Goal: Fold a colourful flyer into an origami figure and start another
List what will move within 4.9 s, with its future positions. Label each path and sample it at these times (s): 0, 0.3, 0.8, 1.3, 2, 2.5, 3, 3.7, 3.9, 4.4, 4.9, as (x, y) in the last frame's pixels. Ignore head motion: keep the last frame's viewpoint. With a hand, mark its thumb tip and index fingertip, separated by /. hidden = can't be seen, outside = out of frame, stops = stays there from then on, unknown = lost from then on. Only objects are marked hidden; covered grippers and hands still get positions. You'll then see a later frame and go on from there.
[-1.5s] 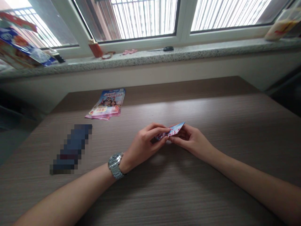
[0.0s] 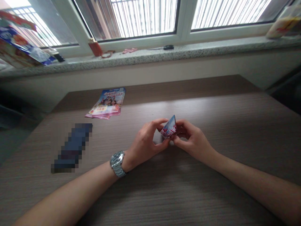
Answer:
colourful origami paper figure: (169, 128) (168, 129) (171, 131) (172, 134) (173, 134) (172, 133) (169, 131) (169, 131) (168, 130) (169, 129) (181, 111)
left hand: (167, 139)/(167, 122) (165, 140)/(168, 122) (168, 137)/(166, 131) (167, 138)/(167, 141) (166, 138)/(166, 141) (166, 137)/(165, 140) (165, 138)/(166, 135) (163, 134)/(164, 127) (158, 129)/(161, 124) (159, 130)/(160, 128) (155, 126)/(156, 121)
right hand: (173, 138)/(170, 129) (170, 139)/(169, 134) (175, 141)/(173, 138) (177, 145)/(175, 141) (178, 145)/(177, 141) (177, 144)/(176, 141) (175, 141)/(173, 133) (178, 136)/(174, 133) (179, 133)/(176, 130) (181, 131)/(177, 129) (190, 115)/(188, 113)

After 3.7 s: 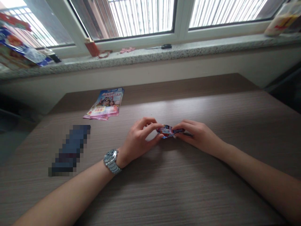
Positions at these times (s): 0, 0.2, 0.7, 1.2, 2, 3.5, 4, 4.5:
colourful origami paper figure: (167, 131) (167, 130) (168, 129) (180, 110) (187, 105) stops
colourful flyer with white back: (107, 102) (107, 102) (107, 102) (107, 102) (107, 102) (107, 102) (105, 102) (114, 103)
left hand: (162, 134)/(163, 127) (157, 129)/(159, 124) (158, 131)/(159, 128) (153, 127)/(155, 121) (154, 128)/(156, 124) (146, 123)/(147, 121) (123, 115)/(119, 106) (124, 115)/(124, 112)
right hand: (177, 135)/(173, 132) (178, 133)/(175, 130) (180, 131)/(176, 129) (189, 115)/(187, 113) (192, 110)/(193, 106) (175, 134)/(176, 136) stops

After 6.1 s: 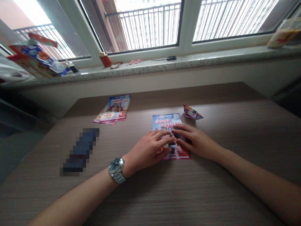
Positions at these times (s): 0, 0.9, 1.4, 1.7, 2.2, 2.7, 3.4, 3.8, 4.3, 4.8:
colourful origami paper figure: (191, 112) (192, 107) (204, 104) (202, 109) stops
left hand: (170, 149)/(176, 140) (161, 140)/(163, 130) unknown
right hand: (178, 140)/(172, 132) (189, 126)/(187, 116) (196, 119)/(196, 111) (193, 121)/(191, 111) (173, 146)/(168, 129) (173, 141)/(169, 126) (175, 136)/(172, 124) stops

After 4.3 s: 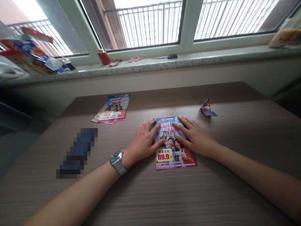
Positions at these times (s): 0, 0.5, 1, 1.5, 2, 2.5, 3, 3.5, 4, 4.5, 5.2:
colourful flyer with white back: (173, 142) (171, 140) (168, 137) (168, 132) (168, 132) (168, 131) (168, 131) (169, 130) (168, 129) (168, 130) (170, 134)
left hand: (164, 141)/(162, 124) (164, 141)/(164, 127) (161, 138)/(161, 124) (165, 144)/(167, 134) (168, 154)/(168, 137) (167, 152)/(169, 134) (166, 147)/(167, 130) (166, 151)/(167, 131) (159, 136)/(163, 133) (160, 136)/(156, 113) (162, 140)/(165, 130)
right hand: (176, 137)/(173, 124) (177, 137)/(173, 125) (179, 148)/(171, 137) (178, 151)/(170, 136) (178, 150)/(169, 136) (178, 148)/(170, 135) (179, 149)/(171, 131) (180, 143)/(175, 129) (182, 139)/(180, 127) (181, 131)/(178, 119) (181, 130)/(181, 131)

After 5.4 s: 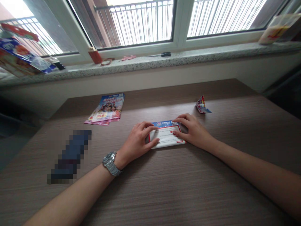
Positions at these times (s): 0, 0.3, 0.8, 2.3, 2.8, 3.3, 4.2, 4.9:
left hand: (158, 140)/(160, 130) (156, 135)/(156, 126) (155, 134)/(154, 124) (155, 132)/(154, 126) stops

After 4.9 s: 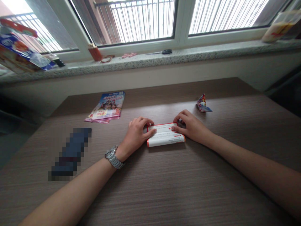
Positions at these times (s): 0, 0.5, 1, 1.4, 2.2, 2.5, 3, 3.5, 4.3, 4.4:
left hand: (155, 130)/(154, 126) (155, 130)/(154, 125) (155, 130)/(154, 125) (155, 130)/(154, 127) (155, 130)/(155, 127) (155, 129)/(155, 126) (154, 125)/(156, 125) (165, 147)/(168, 137) (163, 142)/(168, 139) (163, 143)/(168, 139)
right hand: (173, 127)/(174, 124) (173, 128)/(174, 124) (173, 127)/(174, 124) (173, 127)/(174, 124) (172, 128)/(167, 127) stops

